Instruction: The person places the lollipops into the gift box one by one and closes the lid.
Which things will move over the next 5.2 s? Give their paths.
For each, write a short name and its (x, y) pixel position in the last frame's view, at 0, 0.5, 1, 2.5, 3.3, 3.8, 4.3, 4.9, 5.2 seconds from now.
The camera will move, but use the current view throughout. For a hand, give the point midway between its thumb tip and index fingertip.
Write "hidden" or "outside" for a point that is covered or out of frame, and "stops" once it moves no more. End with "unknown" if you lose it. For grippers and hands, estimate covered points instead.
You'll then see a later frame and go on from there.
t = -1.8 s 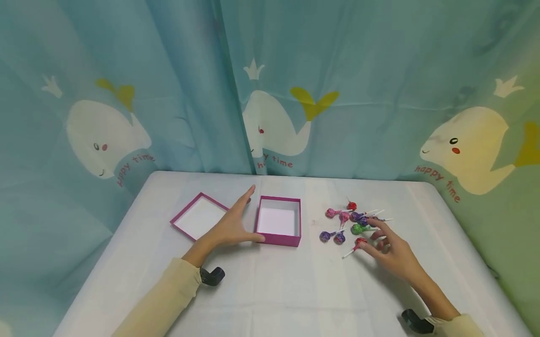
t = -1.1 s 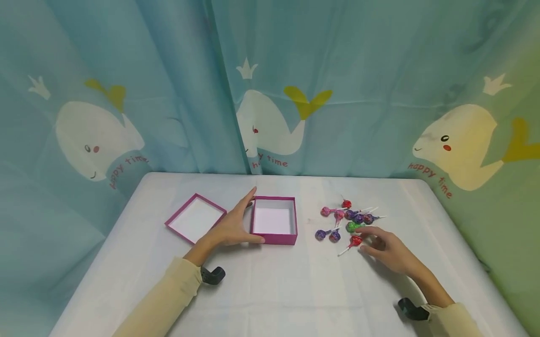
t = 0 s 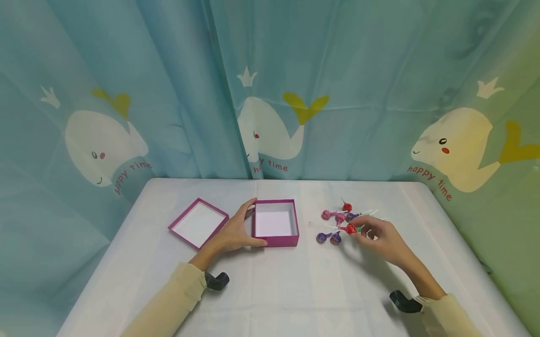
red lollipop: (350, 229) (327, 209) (300, 202) (279, 213) stops
right hand: (352, 232) (329, 213) (300, 204) (280, 208) (307, 207) (321, 222) (322, 233) (322, 239) (322, 240)

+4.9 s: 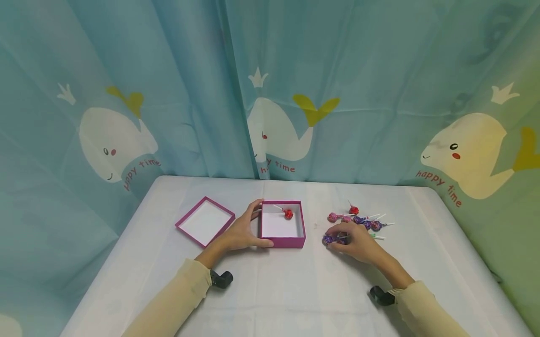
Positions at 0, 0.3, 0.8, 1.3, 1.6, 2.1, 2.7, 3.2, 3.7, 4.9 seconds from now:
purple lollipop: (327, 240) (327, 239) (327, 238) (328, 219) (320, 209) (298, 203) (274, 212) (272, 214) (271, 214) (269, 231)
right hand: (328, 242) (328, 242) (328, 241) (329, 223) (320, 213) (297, 207) (273, 215) (271, 217) (270, 217) (308, 210)

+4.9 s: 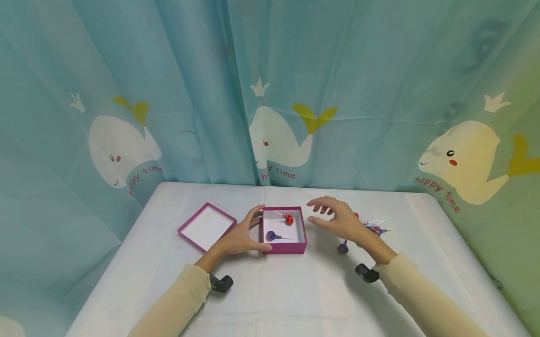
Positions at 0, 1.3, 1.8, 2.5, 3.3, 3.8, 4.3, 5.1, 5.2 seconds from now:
green lollipop: (360, 241) (360, 241) (360, 241) (360, 241) (361, 240) (361, 238) (361, 231) (352, 217) (349, 214)
right hand: (308, 214) (363, 241) (363, 241) (363, 244) (364, 243) (363, 241) (363, 234) (353, 219) (350, 217)

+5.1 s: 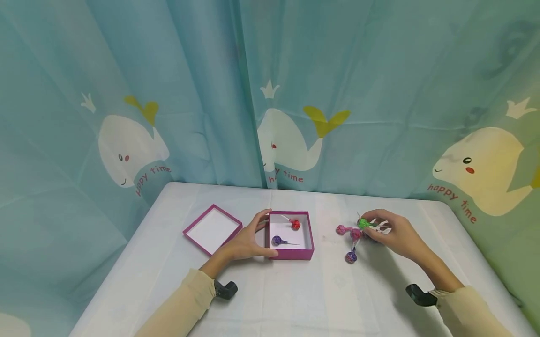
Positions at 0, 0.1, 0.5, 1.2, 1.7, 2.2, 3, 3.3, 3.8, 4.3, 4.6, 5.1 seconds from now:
green lollipop: (363, 224) (359, 221) (349, 216) (311, 208) (284, 216) (277, 224) (273, 227) stops
right hand: (364, 226) (360, 224) (351, 219) (312, 211) (284, 219) (277, 226) (278, 220) (285, 216) (309, 212) (336, 215) (353, 216) (377, 222)

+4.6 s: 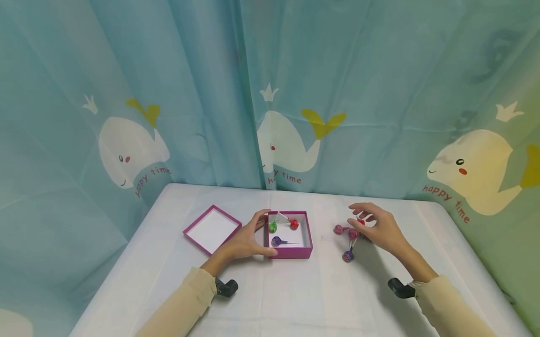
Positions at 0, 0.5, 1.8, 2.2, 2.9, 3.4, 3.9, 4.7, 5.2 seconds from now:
purple lollipop: (382, 239) (382, 239) (381, 237) (381, 237) (380, 232) (341, 210) (298, 205) (284, 212) (282, 218)
right hand: (350, 216) (374, 221) (383, 240) (385, 240) (382, 233) (342, 213) (298, 208) (284, 214) (282, 221)

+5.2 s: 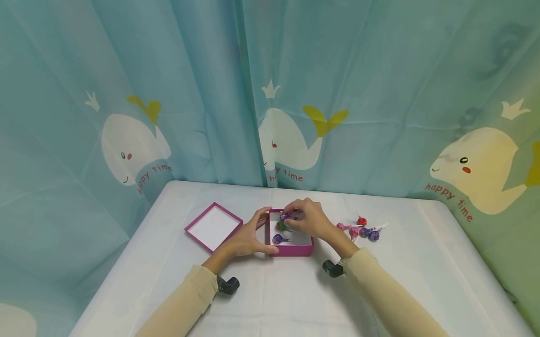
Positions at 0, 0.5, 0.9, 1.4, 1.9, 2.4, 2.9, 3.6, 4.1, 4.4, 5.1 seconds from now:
purple lollipop: (284, 216) (277, 225) (275, 231) stops
right hand: (283, 219) (277, 228) (278, 227) (294, 220) (331, 222) (366, 226) (377, 233) (375, 237) stops

